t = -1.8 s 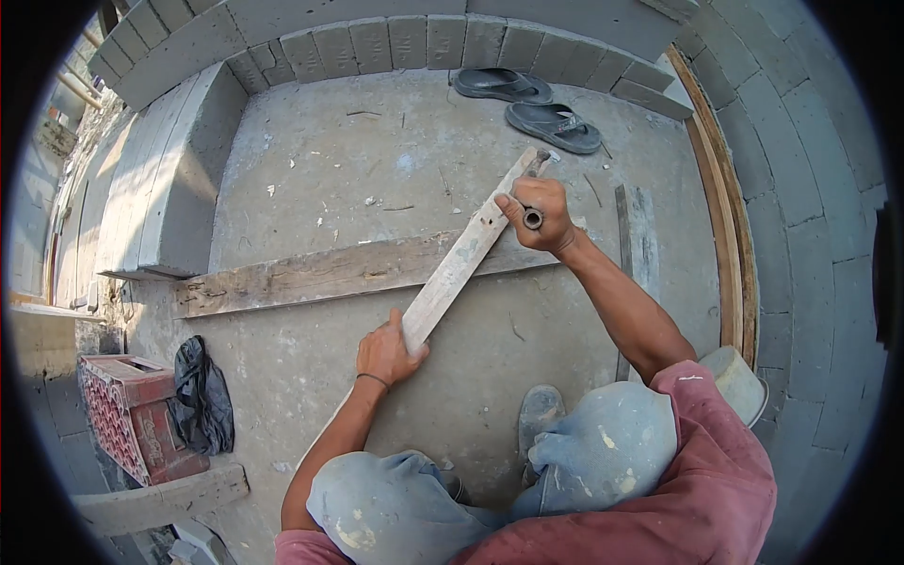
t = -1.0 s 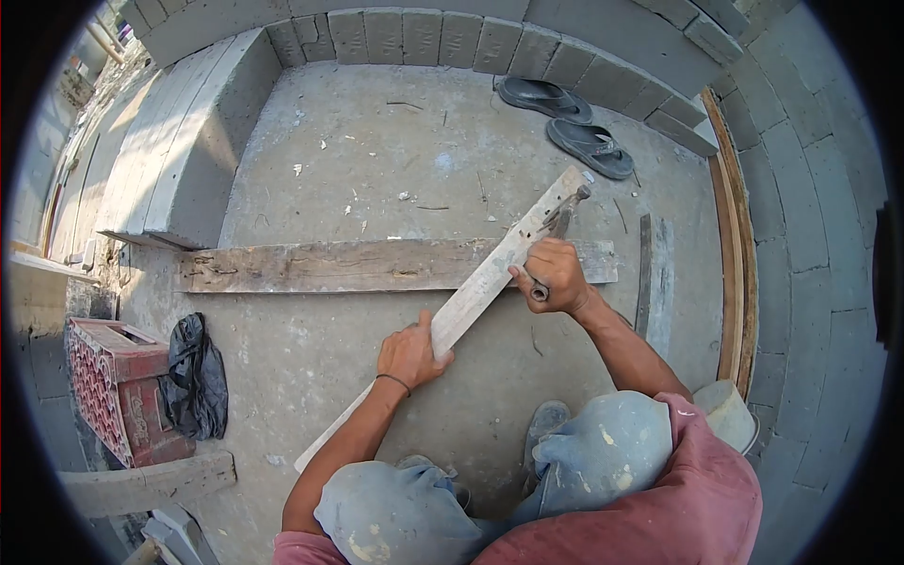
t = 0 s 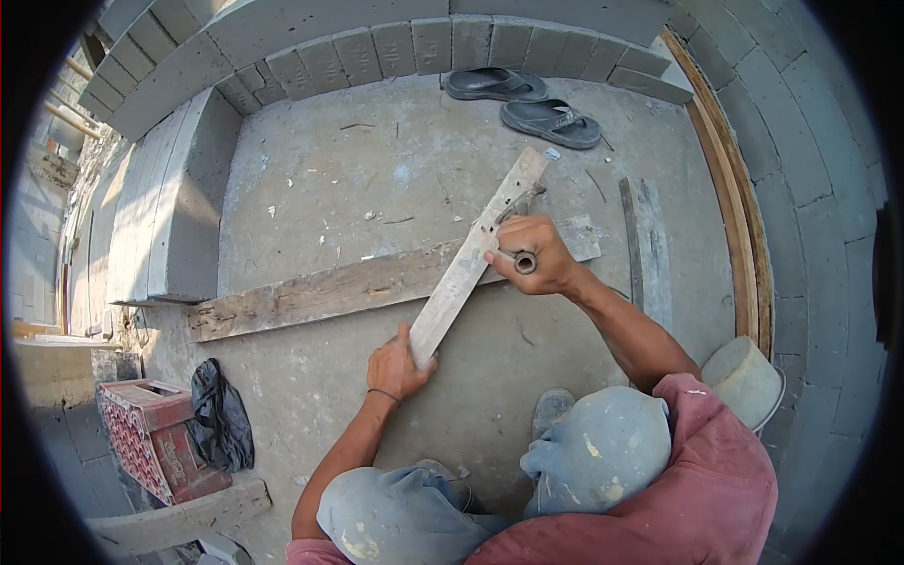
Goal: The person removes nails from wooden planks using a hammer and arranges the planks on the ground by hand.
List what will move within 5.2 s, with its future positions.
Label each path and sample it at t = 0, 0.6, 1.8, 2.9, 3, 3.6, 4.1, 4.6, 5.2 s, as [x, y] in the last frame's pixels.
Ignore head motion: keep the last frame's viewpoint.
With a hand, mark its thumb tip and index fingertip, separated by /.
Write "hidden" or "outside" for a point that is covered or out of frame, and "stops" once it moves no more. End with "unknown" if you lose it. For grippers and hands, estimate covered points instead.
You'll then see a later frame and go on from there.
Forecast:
claw hammer: [524, 219] [490, 245] [546, 223] [485, 229] [489, 207] [593, 135] [512, 203] [499, 192] [532, 168]
narrow pale wooden beam: [446, 301] [464, 281] [416, 296] [412, 305] [411, 304] [414, 298] stops
left hand: [433, 357]/[407, 334] [435, 359]/[410, 332] [414, 354]/[385, 339] [411, 357]/[382, 340] [410, 356]/[381, 338] [411, 355]/[384, 340] [413, 352]/[385, 337] stops
right hand: [492, 270]/[513, 270] [435, 312]/[437, 308] [554, 226]/[547, 241] [499, 224]/[501, 246] [501, 208]/[505, 230] [553, 192]/[550, 198] [521, 226]/[526, 222] [506, 199]/[518, 212] [514, 191]/[518, 207]

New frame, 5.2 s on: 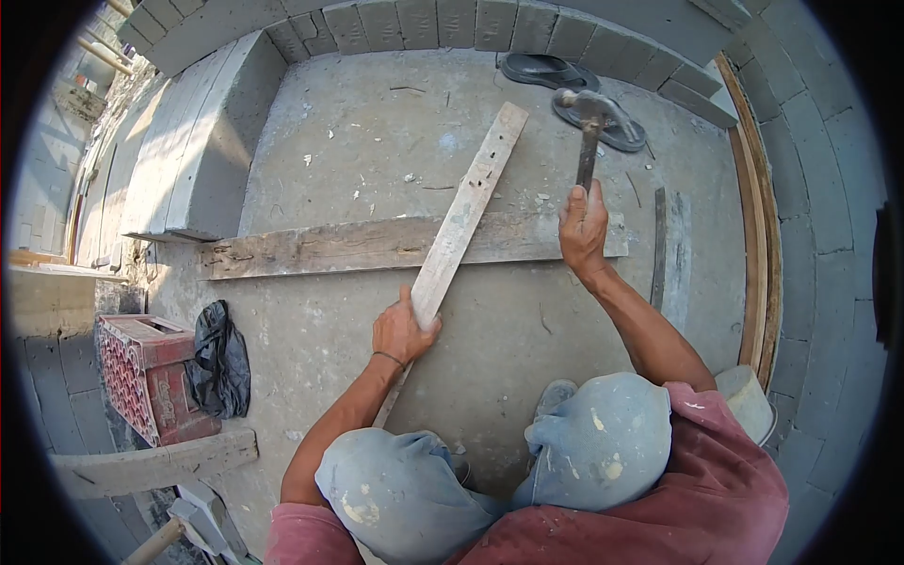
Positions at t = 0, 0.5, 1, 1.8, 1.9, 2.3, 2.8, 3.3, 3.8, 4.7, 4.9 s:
claw hammer: [586, 158] [536, 173] [540, 177] [591, 240] [598, 256] [519, 278] [502, 238] [467, 240] [470, 238] [512, 251] [517, 267]
narrow pale wooden beam: [442, 261] [442, 261] [439, 263] [419, 248] [421, 257] [429, 276] [431, 279] [450, 310] [428, 332] [461, 287] [461, 287]
left hand: [436, 315]/[409, 296] [436, 314]/[409, 297] [437, 314]/[408, 295] [393, 306]/[397, 294] [386, 310]/[388, 303] [407, 349]/[381, 317] [405, 345]/[380, 317] [411, 356]/[392, 329] [431, 369]/[395, 338] [520, 245]/[521, 251] [527, 252]/[526, 256]
right hand: [567, 176]/[566, 193] [549, 185]/[556, 204] [540, 200]/[548, 202] [577, 264]/[582, 263] [589, 276]/[591, 272] [537, 290]/[550, 292] [516, 232]/[523, 236] [494, 242]/[495, 244] [501, 240]/[500, 240] [508, 249]/[517, 267] [651, 128]/[652, 171]

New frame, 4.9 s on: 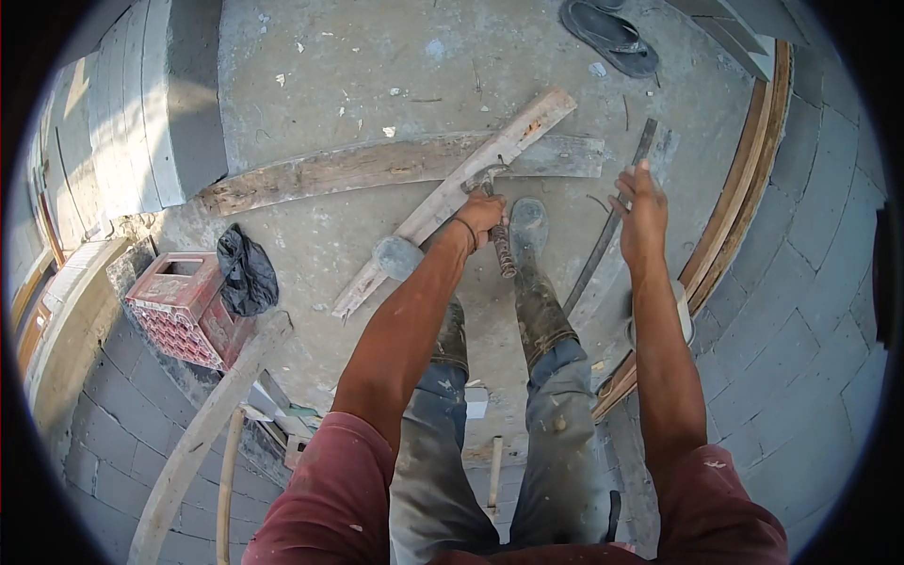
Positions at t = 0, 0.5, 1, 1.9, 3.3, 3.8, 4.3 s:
claw hammer: [494, 219] [485, 222] [395, 282] [471, 314] hidden [481, 275] [481, 275]
short grey plank: [614, 237] [614, 237] [614, 237] [614, 237] [513, 220] [525, 220] [526, 211]
left hand: [505, 195]/[504, 199] [498, 203]/[498, 209] [410, 278]/[411, 273] [485, 303]/[478, 303] [474, 181]/[473, 174] [422, 220]/[431, 213] [386, 219]/[400, 216]
right hand: [644, 160]/[634, 170] [638, 130]/[664, 154] [508, 207]/[558, 213] [582, 240]/[614, 238] [582, 258]/[577, 222] [579, 237]/[569, 220] [567, 225]/[577, 201]

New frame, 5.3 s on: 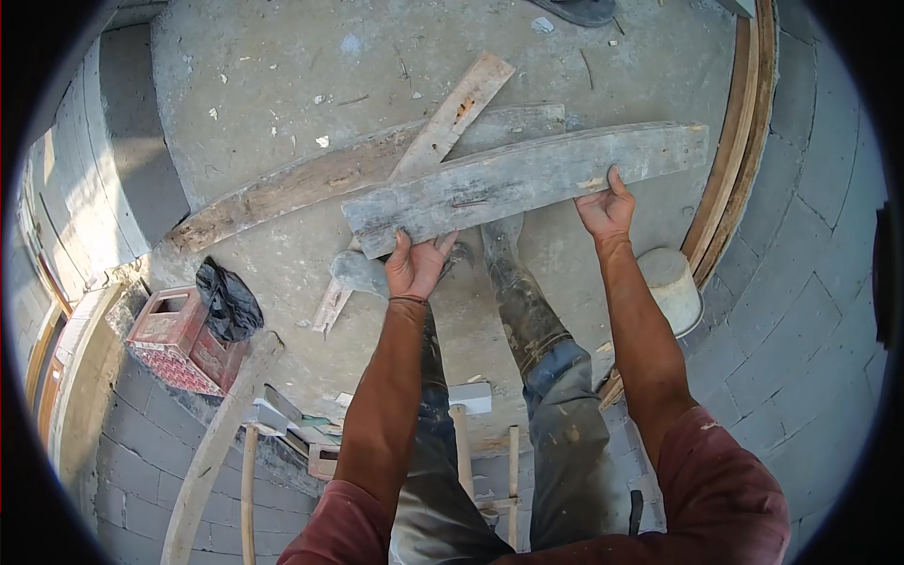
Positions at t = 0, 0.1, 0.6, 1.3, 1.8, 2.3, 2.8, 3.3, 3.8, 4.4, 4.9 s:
long wide brown plank: [360, 165] [360, 165] [360, 165] [323, 172] [265, 205] [275, 197] [283, 220] [279, 212] [276, 209] [270, 207] [263, 205]
short grey plank: [534, 172] [534, 162] [528, 154] [535, 148] [554, 169] [544, 113] [551, 143] stops
left hand: [398, 229]/[410, 196] [415, 213]/[424, 184] [427, 218]/[431, 219] [334, 171]/[330, 143] [278, 232]/[244, 200] [404, 173]/[389, 117] [407, 208]/[406, 162] [410, 196]/[405, 147] [422, 193]/[418, 147] [424, 192]/[420, 146] [427, 190]/[428, 147]
right hand: [612, 160]/[595, 147] [620, 145]/[599, 135] [540, 195]/[522, 126] [556, 176]/[541, 124] [582, 188]/[565, 137] [567, 142]/[544, 85] [565, 174]/[537, 127] [564, 181]/[541, 131] [560, 178]/[542, 131] [564, 183]/[548, 132] [556, 180]/[549, 133]

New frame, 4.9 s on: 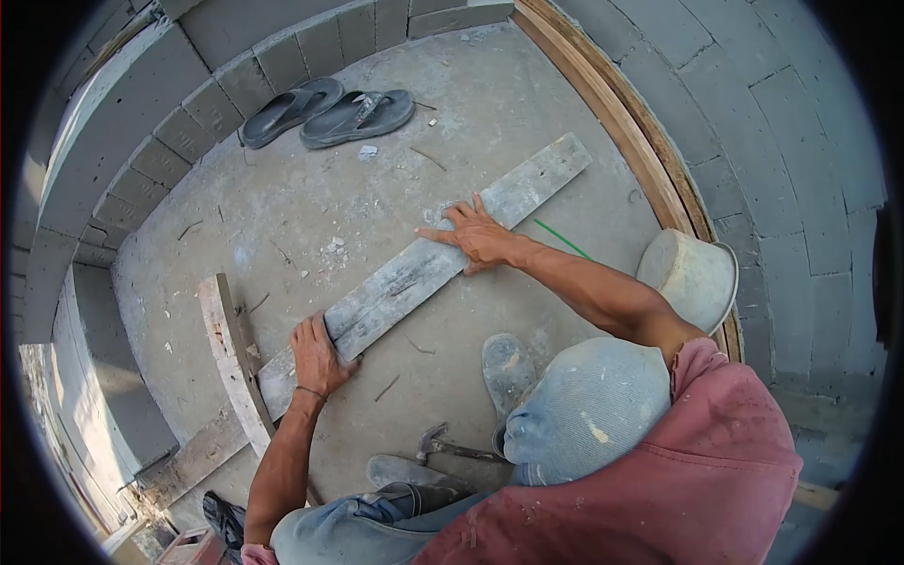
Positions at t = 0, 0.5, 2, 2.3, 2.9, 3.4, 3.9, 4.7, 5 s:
narrow pale wooden beam: [243, 388] [243, 388] [243, 388] [243, 388] [243, 388] [243, 388] [264, 417] [334, 319] [349, 333]
right hand: [469, 270]/[420, 227] [476, 272]/[426, 214] [410, 281]/[398, 227] [413, 287]/[399, 236] [373, 258]/[371, 207] unknown

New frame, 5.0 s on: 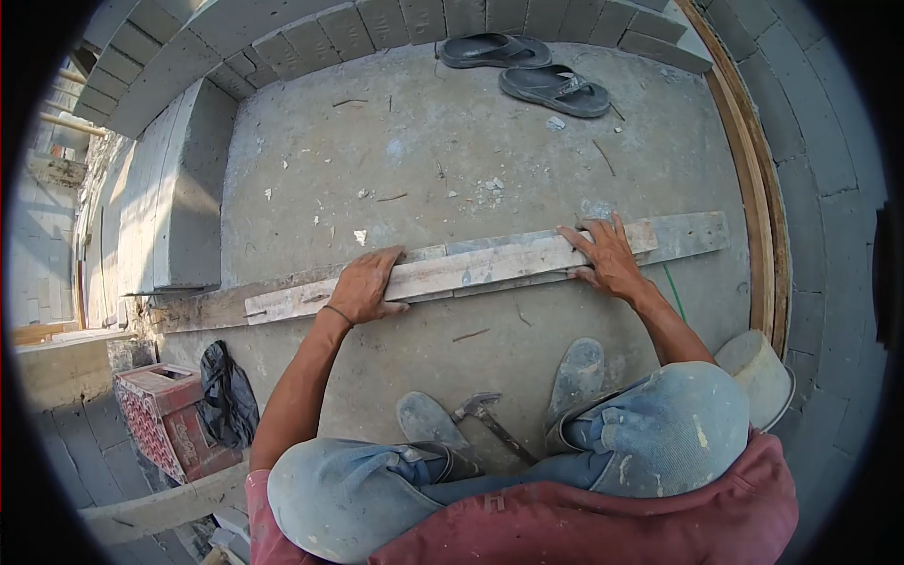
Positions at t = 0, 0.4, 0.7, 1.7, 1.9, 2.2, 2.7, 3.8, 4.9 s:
narrow pale wooden beam: [459, 270] [455, 270] [452, 265] [460, 264] [450, 265] [421, 265] [426, 272] [444, 240] [110, 323]
left hand: [402, 303]/[399, 250] [404, 302]/[400, 257] [400, 302]/[397, 254] [409, 302]/[400, 243] [401, 306]/[399, 246] [394, 306]/[393, 256] [406, 304]/[396, 244] [394, 262]/[377, 228] unknown
right hand: [576, 271]/[562, 224] [582, 272]/[578, 214] [583, 273]/[582, 228] [584, 273]/[584, 222] [589, 282]/[580, 222] [590, 281]/[579, 228] [585, 278]/[579, 225] [589, 249]/[592, 219] [498, 424]/[473, 414]

